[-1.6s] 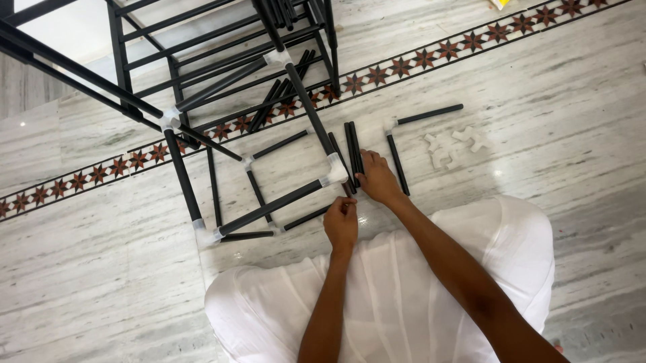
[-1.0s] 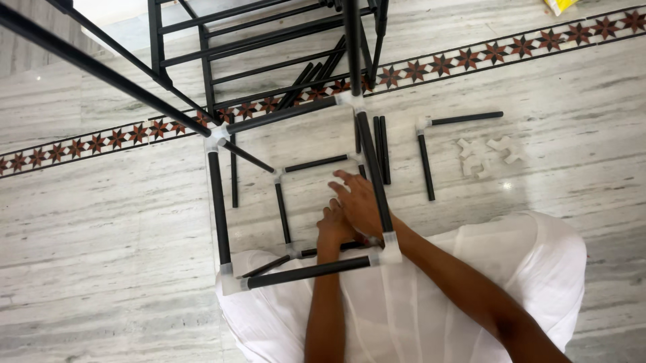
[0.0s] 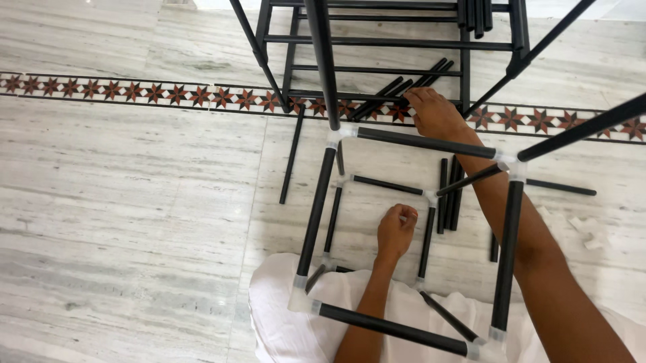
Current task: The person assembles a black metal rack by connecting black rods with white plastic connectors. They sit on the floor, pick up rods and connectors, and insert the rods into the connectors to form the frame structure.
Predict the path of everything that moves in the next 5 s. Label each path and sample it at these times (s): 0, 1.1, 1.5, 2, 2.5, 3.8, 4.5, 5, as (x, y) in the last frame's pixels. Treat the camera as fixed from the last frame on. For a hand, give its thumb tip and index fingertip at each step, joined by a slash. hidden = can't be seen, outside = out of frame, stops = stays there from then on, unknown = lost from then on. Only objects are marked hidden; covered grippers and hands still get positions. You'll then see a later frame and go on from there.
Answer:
bunch of short black rods: (399, 93) (397, 112) (410, 132) (402, 153) (447, 119) (487, 197) stops
white plastic connector: (517, 174) (517, 174) (517, 174) (517, 174) (517, 174) (503, 172) (565, 161) outside
short black rod: (495, 247) (495, 247) hidden hidden hidden (501, 229) (537, 211) outside
short black rod: (561, 188) (561, 188) (561, 188) (561, 188) (561, 188) (550, 174) (607, 162) outside
left hand: (415, 214)/(415, 216) (407, 218)/(412, 214) (406, 218)/(409, 215) (408, 215)/(411, 212) (409, 213)/(412, 213) (430, 226)/(425, 222) (413, 217)/(411, 212) outside
right hand: (415, 117)/(408, 96) (421, 85)/(421, 90) (429, 143)/(437, 124) (407, 154)/(402, 137) (432, 134)/(454, 126) (494, 183)/(508, 176) (571, 170)/(578, 156) outside

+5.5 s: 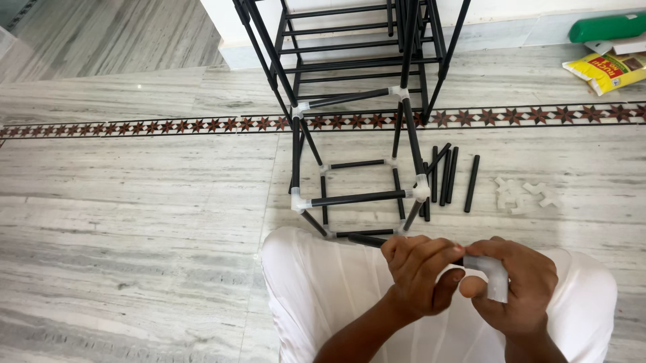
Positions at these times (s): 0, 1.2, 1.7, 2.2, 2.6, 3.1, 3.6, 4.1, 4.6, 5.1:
white plastic connector: (489, 272) (520, 272) (583, 199) (446, 232) (452, 228) (460, 223) (456, 211) (488, 230) (551, 208) (587, 195)
short black rod: (404, 248) (481, 320) (452, 260) (407, 247) (395, 243) (412, 247) (417, 251) (459, 301) (501, 317) (468, 285)
short black rod: hidden (498, 210) (529, 225) (410, 233) (417, 230) (440, 235) (444, 230) (476, 272) (514, 307) (445, 281)
left hand: (461, 273)/(456, 250) (495, 269)/(482, 310) (491, 264)/(478, 260) (425, 235)/(425, 218) (428, 229)/(423, 215) (447, 233)/(443, 222) (461, 231)/(447, 240) (493, 257)/(479, 287) (488, 287)/(470, 307) (469, 255)/(459, 267)
right hand: (457, 275)/(477, 249) (542, 255)/(516, 265) (603, 181)/(576, 200) (471, 215)/(448, 218) (411, 257)/(423, 235) (440, 205)/(453, 205) (436, 196)/(459, 210) (462, 227)/(486, 230) (620, 207)/(614, 209) (605, 186)/(595, 186)

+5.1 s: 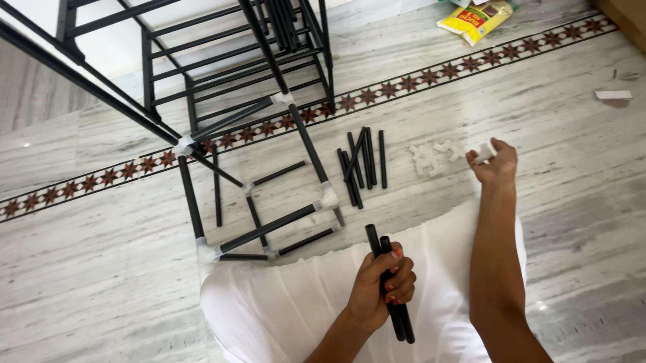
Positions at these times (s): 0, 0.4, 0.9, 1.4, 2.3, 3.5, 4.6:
cube frame of black rods and white connectors: (264, 187) (264, 187) (264, 187) (264, 187) (264, 187) (270, 179) (245, 183)
white plastic connector: (485, 153) (454, 150) (454, 150) (454, 150) (454, 150) hidden hidden
short black rod: (398, 289) (392, 282) (354, 251) (366, 264) (374, 234) (394, 155) (394, 155)
short black rod: (385, 280) (374, 275) (329, 265) (365, 294) (359, 234) (388, 155) (388, 155)
left hand: (397, 250)/(392, 265) (381, 240)/(377, 260) (350, 241)/(353, 252) (386, 245)/(375, 255) (362, 230)/(346, 218) (205, 227)/(195, 221) (288, 203)/(274, 185)
right hand: (498, 139)/(491, 140) (483, 150)/(479, 148) (379, 223)/(369, 233) (368, 230)/(350, 230) (380, 234)/(378, 224) (351, 184)/(346, 179) (380, 193)/(374, 180)

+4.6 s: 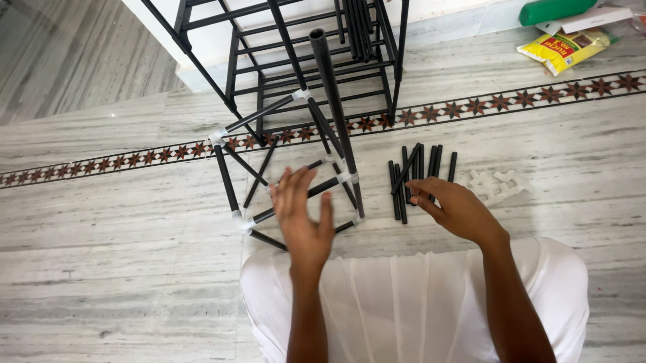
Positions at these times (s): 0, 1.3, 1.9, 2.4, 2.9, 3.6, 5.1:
cube frame of black rods and white connectors: (288, 171) (316, 175) (322, 174) (301, 180) (337, 180) (330, 181) (337, 178)
long black rod: (287, 42) (390, 166) (414, 157) (370, 126) (263, 141) (265, 143) (529, 84)
long black rod: (334, 101) (334, 101) (334, 101) (334, 101) (239, 156) (252, 156) (527, 82)
left hand: (324, 195)/(314, 176) (377, 231)/(367, 208) (388, 199)/(379, 197) (319, 222)/(294, 215) (284, 205)/(274, 203) (288, 213)/(267, 213) (275, 209)/(286, 210)
right hand: (414, 199)/(410, 186) (386, 227)/(388, 186) (411, 188)/(385, 196) (336, 166)/(328, 158) (224, 202)/(224, 200) (233, 202)/(235, 212) (504, 77)/(504, 83)

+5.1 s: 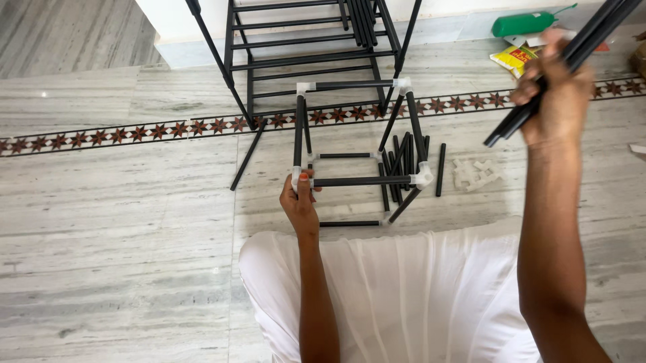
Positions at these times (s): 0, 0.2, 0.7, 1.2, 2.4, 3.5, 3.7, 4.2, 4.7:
long black rod: (567, 66) (465, 163) (470, 169) (291, 187) (257, 150) (247, 159) stops
long black rod: (553, 71) (457, 167) (462, 169) (283, 182) (254, 148) (244, 156) stops
left hand: (303, 172)/(311, 176) (295, 179)/(304, 196) (289, 184)/(277, 175) (322, 217)/(313, 203) (265, 152)/(259, 140) (294, 175)/(295, 172) (295, 174)/(298, 172) (303, 179)/(311, 172) (359, 156)/(348, 128)
right hand: (537, 63)/(535, 68) (447, 163)/(444, 160) (456, 173)/(462, 162) (322, 246)/(320, 205) (341, 231)/(333, 227) (362, 229)/(359, 226) (361, 230)/(358, 226) (354, 229)/(348, 208) (362, 220)/(362, 192)

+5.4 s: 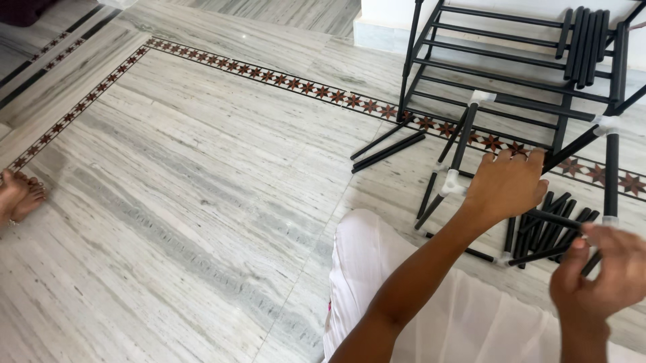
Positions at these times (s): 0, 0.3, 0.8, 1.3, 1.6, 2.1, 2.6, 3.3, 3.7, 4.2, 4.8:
left hand: (544, 182)/(538, 154) (545, 184)/(532, 171) (540, 180)/(530, 167) (538, 178)/(529, 164) (539, 179)/(529, 165) (537, 141)/(537, 130) (519, 146)/(491, 98) (514, 150)/(487, 103) (507, 167)/(482, 117) (504, 162)/(478, 116) (502, 160)/(475, 116)
right hand: (580, 239)/(574, 236) (580, 210)/(571, 222) (570, 217)/(570, 227) (564, 215)/(565, 228) (563, 214)/(566, 228) (564, 218)/(565, 231) (565, 219)/(566, 232) (560, 213)/(565, 225) (583, 179)/(637, 165) (556, 183)/(625, 156) (557, 183)/(617, 154)

